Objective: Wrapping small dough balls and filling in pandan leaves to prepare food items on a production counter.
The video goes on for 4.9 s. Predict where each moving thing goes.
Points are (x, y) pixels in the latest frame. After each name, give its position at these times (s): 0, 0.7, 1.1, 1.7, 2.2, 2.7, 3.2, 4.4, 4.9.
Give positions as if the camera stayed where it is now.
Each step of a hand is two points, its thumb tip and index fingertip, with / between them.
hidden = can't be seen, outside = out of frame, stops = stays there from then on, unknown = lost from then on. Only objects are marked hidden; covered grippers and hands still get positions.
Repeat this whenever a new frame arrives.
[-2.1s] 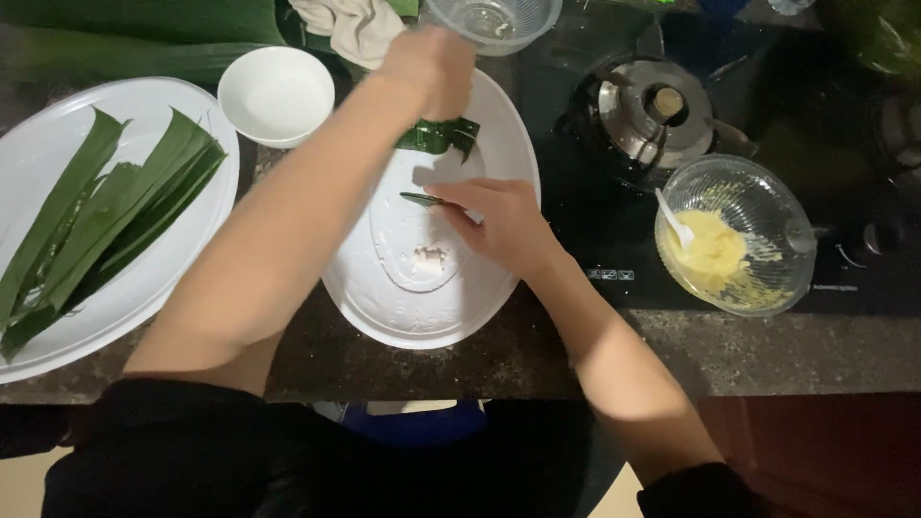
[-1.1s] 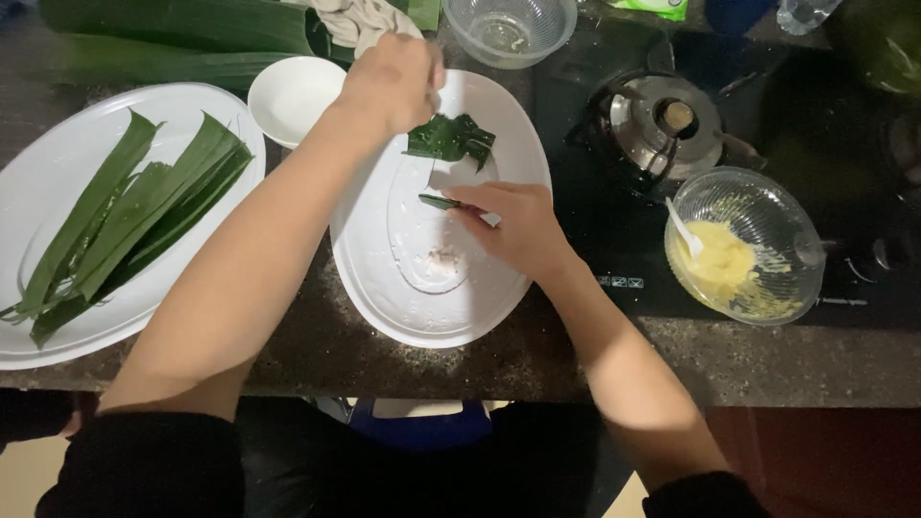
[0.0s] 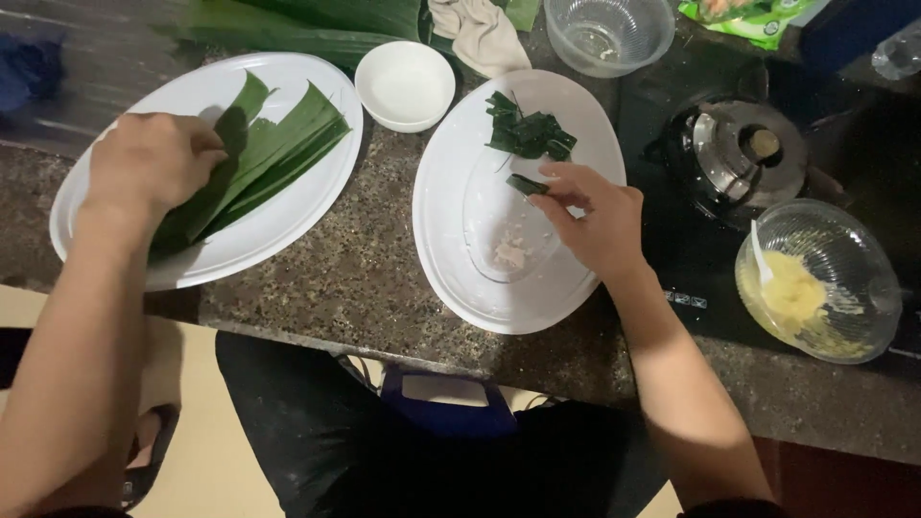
small leaf-wrapped parcel: (528, 186) (529, 186) (523, 193) (532, 189) (531, 188) (531, 186) (562, 171) (528, 198) (550, 184)
thin pandan leaf strip: (207, 157) (194, 98) (343, 59) hidden hidden hidden hidden (683, 136) (596, 184)
left hand: (221, 155)/(218, 145) (169, 46)/(155, 29) (281, 13)/(271, 53) (603, 77)/(584, 102) (570, 4)/(590, 17) (577, 11)/(580, 15) (561, 105)/(558, 117) (552, 129)/(559, 138) (524, 187)/(528, 188)
right hand: (535, 199)/(546, 171) (541, 195)/(544, 183) (537, 201)/(540, 190) (545, 200)/(551, 185) (545, 200)/(548, 188) (544, 199)/(548, 189) (563, 177)/(576, 165) (540, 204)/(544, 185) (565, 185)/(569, 172)

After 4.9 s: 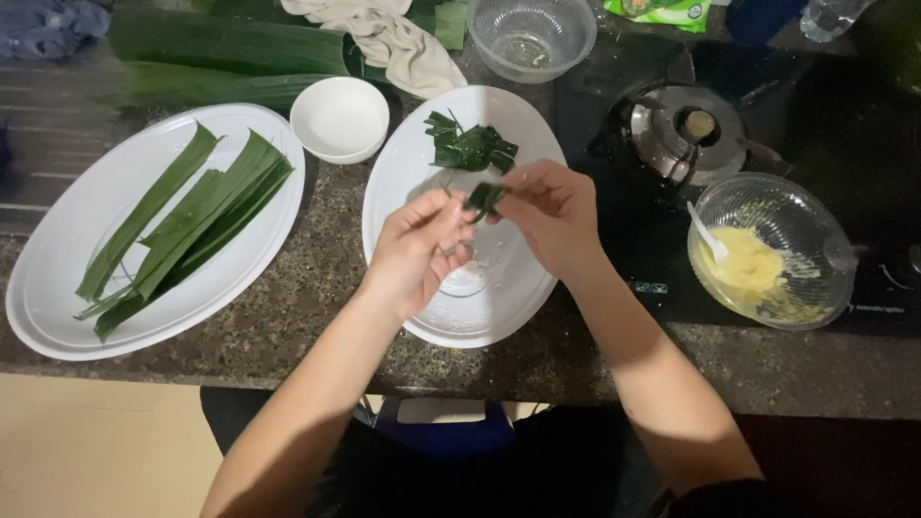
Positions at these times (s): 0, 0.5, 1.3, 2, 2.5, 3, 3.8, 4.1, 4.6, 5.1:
small leaf-wrapped parcel: (484, 199) (458, 224) (488, 171) (488, 174) (484, 181) (492, 189) (484, 193) stops
thin pandan leaf strip: (468, 206) (473, 192) (521, 157) (496, 158) hidden hidden hidden hidden hidden hidden
left hand: (458, 204)/(464, 205) (473, 207)/(476, 201) (484, 146)/(487, 141) (481, 151)/(489, 140) (484, 159)/(489, 151) (492, 171)/(503, 158) (480, 171)/(484, 165) (482, 173)/(494, 156) (477, 170)/(489, 161) (475, 165)/(490, 163)
right hand: (497, 197)/(498, 184) (471, 222)/(470, 220) (488, 183)/(506, 157) (494, 170)/(500, 173) (488, 169)/(494, 170) (496, 171)/(498, 163) (493, 180)/(493, 174) stops

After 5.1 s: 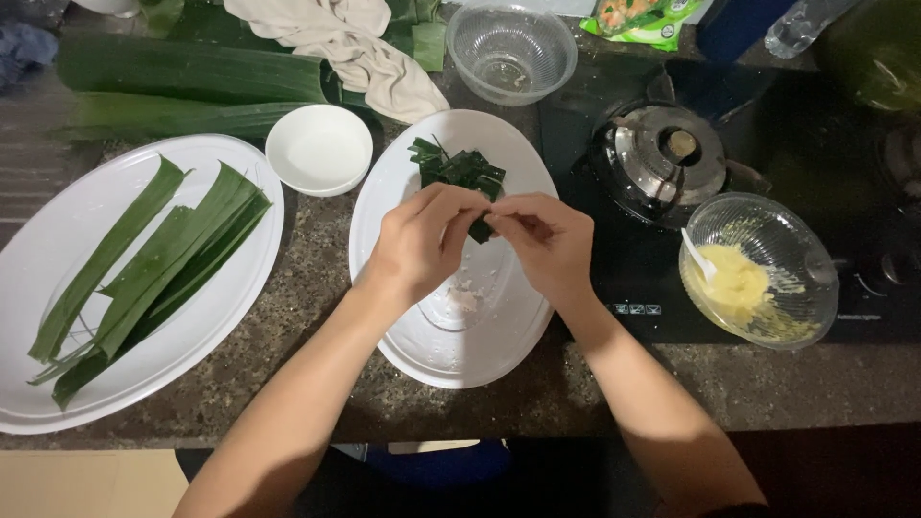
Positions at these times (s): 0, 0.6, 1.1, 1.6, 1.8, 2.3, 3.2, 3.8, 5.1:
small leaf-wrapped parcel: (481, 229) (484, 232) (482, 228) (476, 215) (475, 209) (473, 220) (487, 241) (486, 240) (466, 175)
left hand: (471, 203)/(488, 201) (476, 217)/(492, 204) (471, 206)/(481, 202) (451, 193)/(461, 193) (443, 184)/(457, 188) (451, 185)/(466, 189) (476, 207)/(486, 205) (479, 209)/(496, 206) (417, 172)/(413, 142)
right hand: (495, 214)/(494, 208) (495, 212)/(494, 207) (497, 215)/(498, 208) (495, 216)/(496, 210) (495, 219)/(497, 218) (489, 239)/(496, 241) (501, 224)/(507, 220) (497, 224)/(501, 219) (561, 170)/(552, 156)

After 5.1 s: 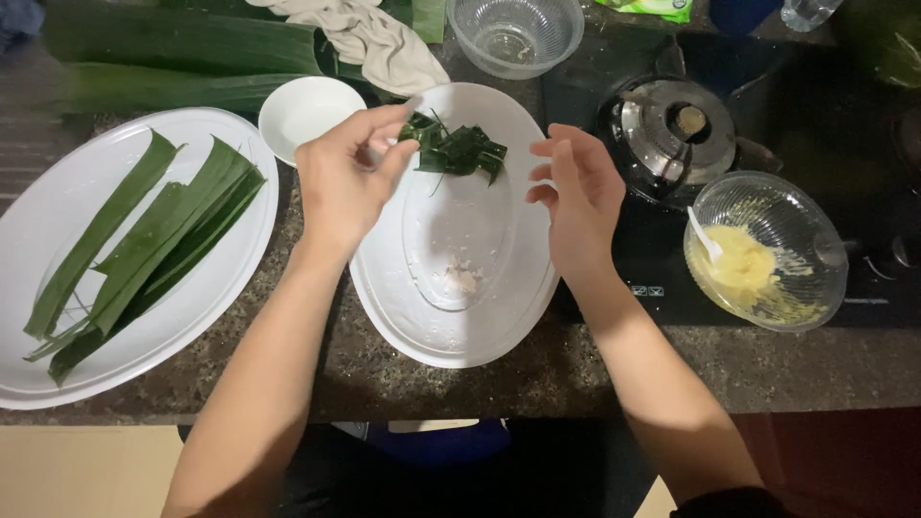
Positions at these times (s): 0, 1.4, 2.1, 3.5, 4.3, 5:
off-white cloth: (367, 35) (367, 35) outside (388, 40) (392, 44) (400, 40)
left hand: (413, 147)/(408, 114) (274, 167)/(286, 136) (404, 62)/(415, 71) (427, 139)/(443, 145) (425, 148)/(434, 151) (439, 154)/(433, 154)
right hand: (563, 144)/(553, 130) (498, 195)/(515, 167) (516, 189)/(519, 144) (499, 197)/(508, 167) (496, 202)/(507, 172) (494, 206)/(504, 173)

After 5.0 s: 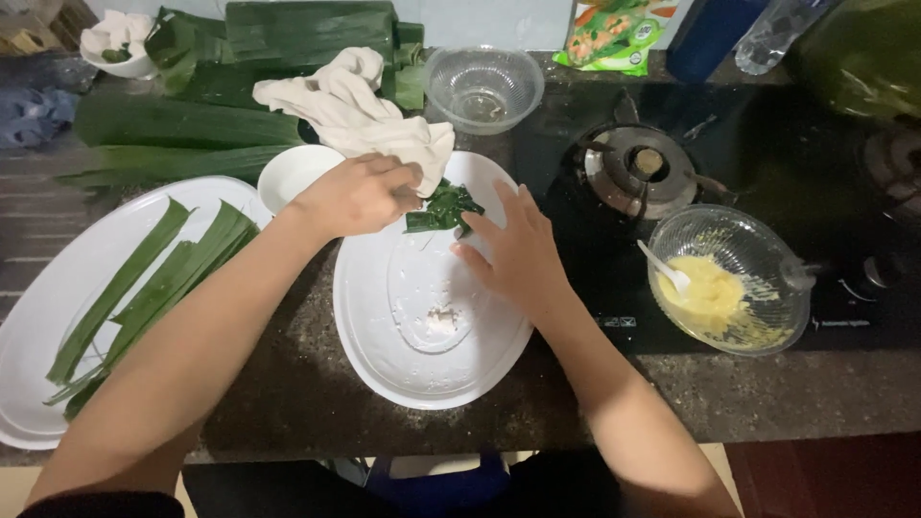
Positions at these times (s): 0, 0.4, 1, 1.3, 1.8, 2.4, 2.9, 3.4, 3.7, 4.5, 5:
off-white cloth: (357, 115) (398, 171) stops
left hand: (411, 202)/(407, 203) (428, 209)/(425, 203) (450, 344)/(459, 315) (462, 344)/(465, 325) (453, 333)/(448, 340) (467, 351)/(478, 315) (458, 341)/(445, 342) (444, 329)/(440, 335) (440, 320)/(439, 335) (437, 345)/(466, 311) (427, 341)/(466, 310)

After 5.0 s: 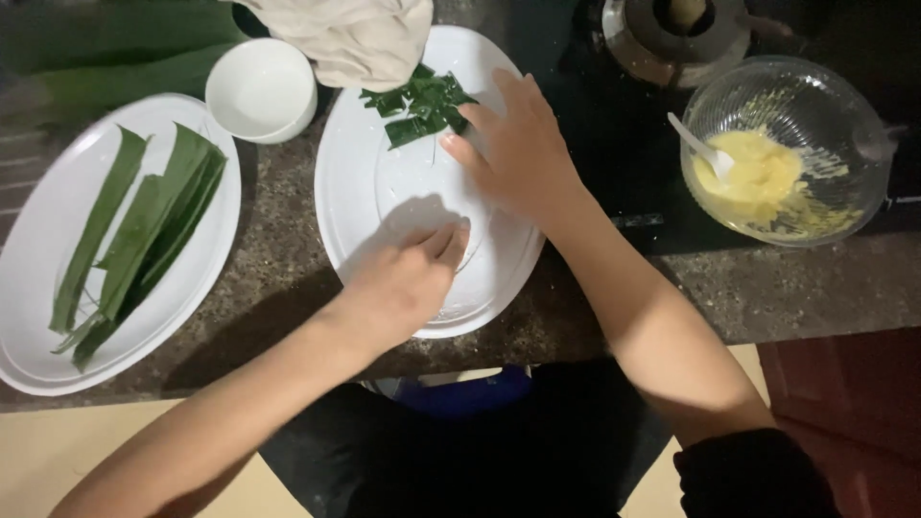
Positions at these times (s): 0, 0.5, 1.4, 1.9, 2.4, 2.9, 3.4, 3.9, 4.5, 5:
white dough scraps: hidden (460, 245) (441, 242) hidden hidden hidden hidden hidden hidden hidden
left hand: (421, 262)/(461, 223) (398, 301)/(447, 228) (450, 211)/(429, 201) (469, 284)/(462, 269) (424, 248)/(428, 268) (444, 253)/(464, 258) (446, 267)/(470, 252) (433, 253)/(445, 255) (422, 258)/(461, 249) (421, 265)/(428, 276)

